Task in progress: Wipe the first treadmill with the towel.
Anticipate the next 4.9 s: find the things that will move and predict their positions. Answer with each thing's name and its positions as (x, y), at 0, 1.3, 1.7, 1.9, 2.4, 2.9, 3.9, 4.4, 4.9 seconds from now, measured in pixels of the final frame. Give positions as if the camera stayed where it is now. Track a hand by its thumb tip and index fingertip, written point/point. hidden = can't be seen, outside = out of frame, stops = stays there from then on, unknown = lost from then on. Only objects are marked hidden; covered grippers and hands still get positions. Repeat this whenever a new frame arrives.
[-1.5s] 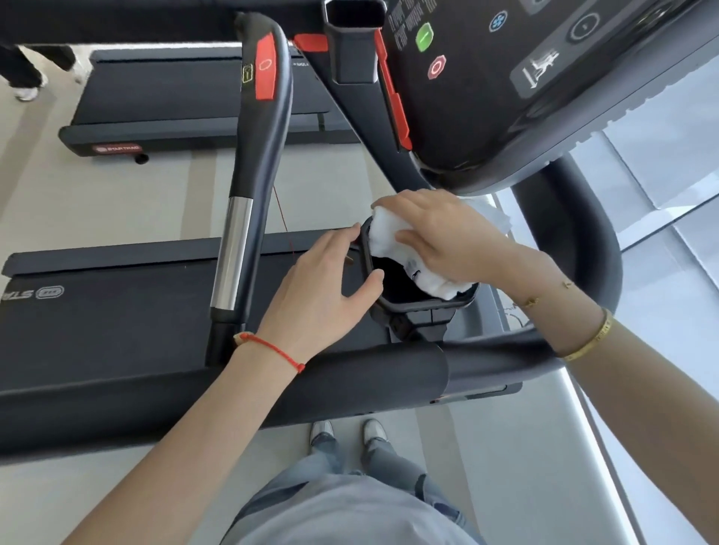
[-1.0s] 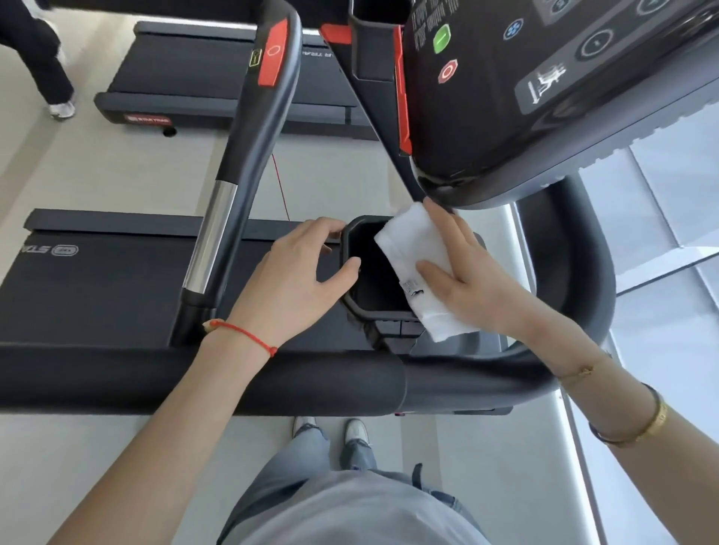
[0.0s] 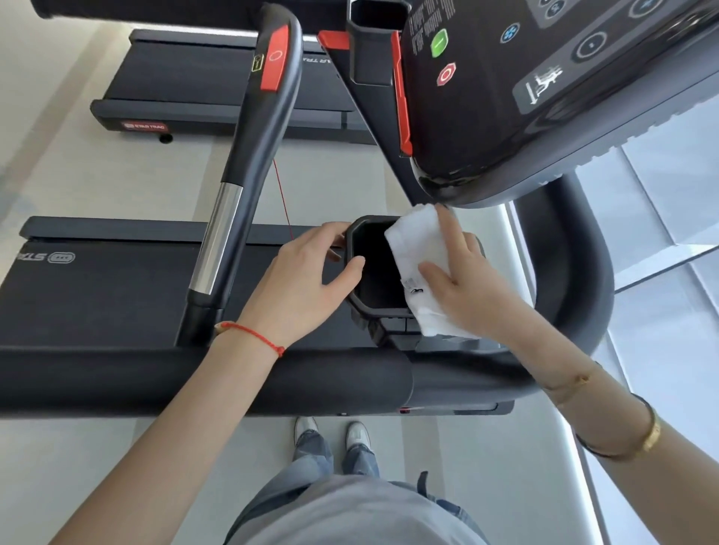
white towel: (425, 265) (395, 259) (430, 268) (428, 261) (433, 271) (450, 295) (430, 299) (436, 284) (426, 272)
left hand: (360, 259)/(358, 228) (360, 258)/(357, 230) (362, 257)/(358, 227) (361, 257)/(359, 226) (362, 258)/(358, 227) (338, 237)/(355, 225) (343, 248)/(351, 222) (344, 247)/(352, 221) (373, 274)/(351, 218)
right hand: (424, 262)/(434, 202) (384, 235)/(366, 200) (428, 261)/(439, 211) (423, 248)/(429, 216) (433, 256)/(444, 220) (465, 278)/(434, 248) (438, 308)/(445, 255) (427, 270)/(443, 249) (419, 251)/(419, 206)

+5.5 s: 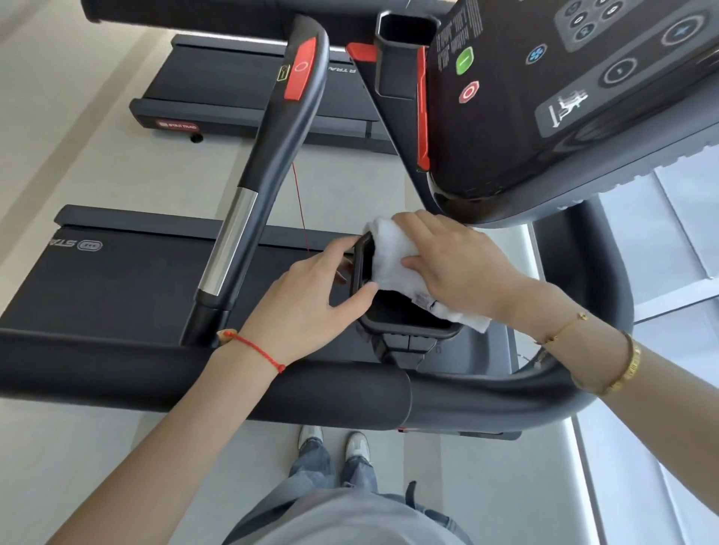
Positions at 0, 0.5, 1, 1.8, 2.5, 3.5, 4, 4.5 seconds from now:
white towel: (409, 274) (402, 273) (430, 284) (433, 285) (417, 282) (430, 285) (439, 298) (424, 285)
right hand: (404, 256)/(395, 222) (387, 247)/(377, 218) (433, 272)/(439, 215) (434, 262)/(446, 240) (407, 247)/(412, 223) (430, 261)/(441, 231) (429, 279)/(453, 274) (421, 268)/(416, 226)

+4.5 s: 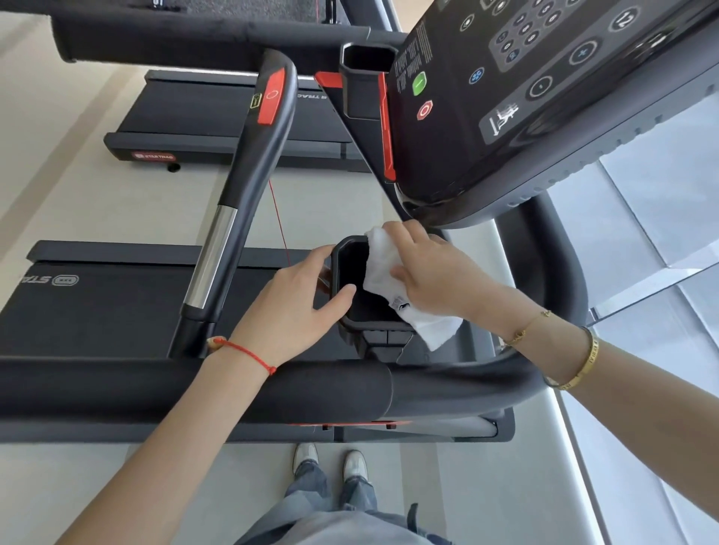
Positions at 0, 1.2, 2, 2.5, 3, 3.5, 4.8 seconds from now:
white towel: (400, 285) (390, 281) (411, 292) (424, 307) (399, 338) (403, 335) (410, 283)
left hand: (353, 285)/(341, 244) (352, 285)/(342, 241) (351, 284)/(339, 241) (353, 284)/(340, 241) (322, 282)/(333, 244) (325, 286)/(333, 244) (343, 282)/(332, 235)
right hand: (396, 269)/(388, 231) (377, 248)/(369, 224) (404, 266)/(423, 252) (418, 289)/(437, 298) (385, 331)/(377, 302) (379, 336)/(392, 321) (414, 259)/(427, 251)

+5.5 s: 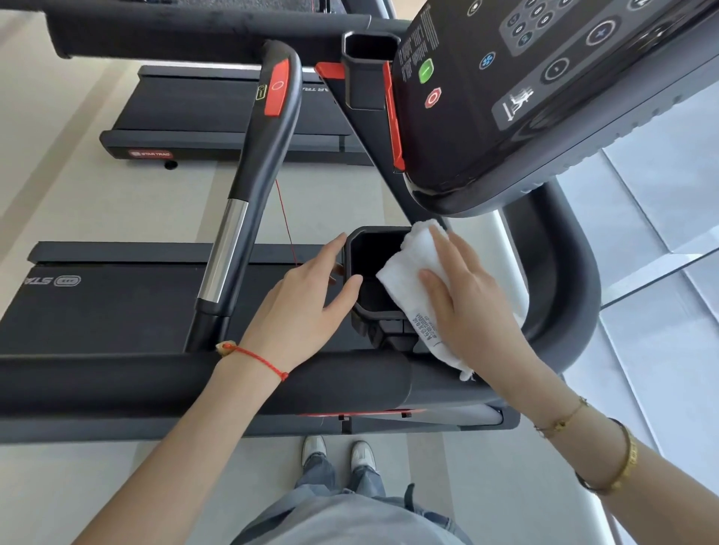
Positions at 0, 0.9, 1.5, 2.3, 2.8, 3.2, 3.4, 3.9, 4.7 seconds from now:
white towel: (422, 290) (411, 274) (395, 262) (403, 270) (414, 275) (429, 288) (425, 272) (412, 267) (394, 267)
right hand: (426, 269)/(430, 222) (405, 261)/(397, 203) (385, 249)/(369, 206) (405, 262)/(392, 203) (413, 264)/(428, 207) (419, 275)/(437, 263) (417, 251)/(436, 260) (409, 266)/(425, 217) (392, 250)/(385, 212)

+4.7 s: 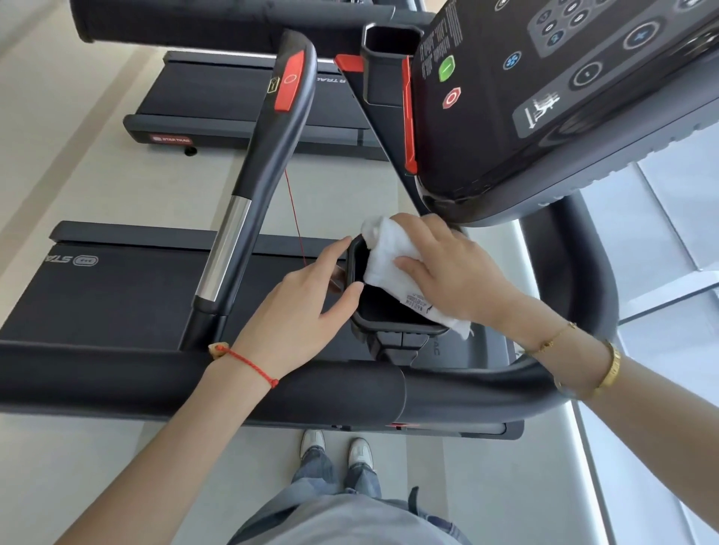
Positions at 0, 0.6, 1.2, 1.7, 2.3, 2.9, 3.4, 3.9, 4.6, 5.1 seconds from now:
white towel: (400, 274) (426, 276) (430, 322) (418, 325) (422, 353) (386, 387) (313, 386) (213, 387) (199, 380) (4, 368)
left hand: (358, 285)/(352, 234) (360, 283)/(358, 227) (353, 276)/(357, 229) (346, 270)/(356, 230) (339, 284)/(350, 247) (255, 339)/(269, 320) (153, 357)/(170, 358) (93, 355)/(116, 353) (82, 352)/(96, 354) outside
right hand: (399, 256)/(394, 216) (422, 266)/(442, 258) (433, 315)/(413, 284) (408, 327)/(424, 327) (420, 339)/(395, 314) (337, 400)/(351, 344) (268, 360)/(302, 346) (170, 375)/(205, 335) (148, 372)/(184, 335) outside/(4, 322)

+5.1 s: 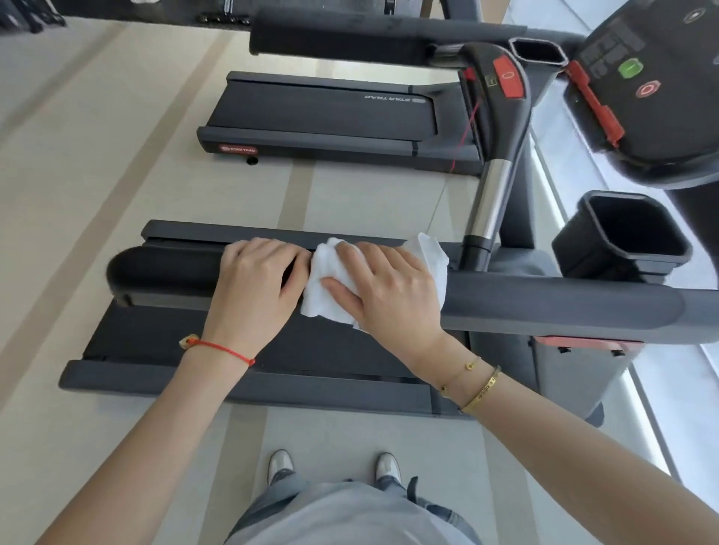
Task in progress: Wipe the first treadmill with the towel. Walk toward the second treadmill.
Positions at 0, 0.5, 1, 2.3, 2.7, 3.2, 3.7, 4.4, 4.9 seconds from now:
white towel: (368, 281) (238, 267) (239, 269) outside outside outside outside outside outside
left hand: (294, 258)/(299, 270) (154, 247)/(171, 259) (142, 251)/(163, 247) outside outside outside outside outside outside
right hand: (331, 267)/(354, 250) (205, 236)/(240, 258) (205, 262)/(234, 230) outside outside outside outside outside outside

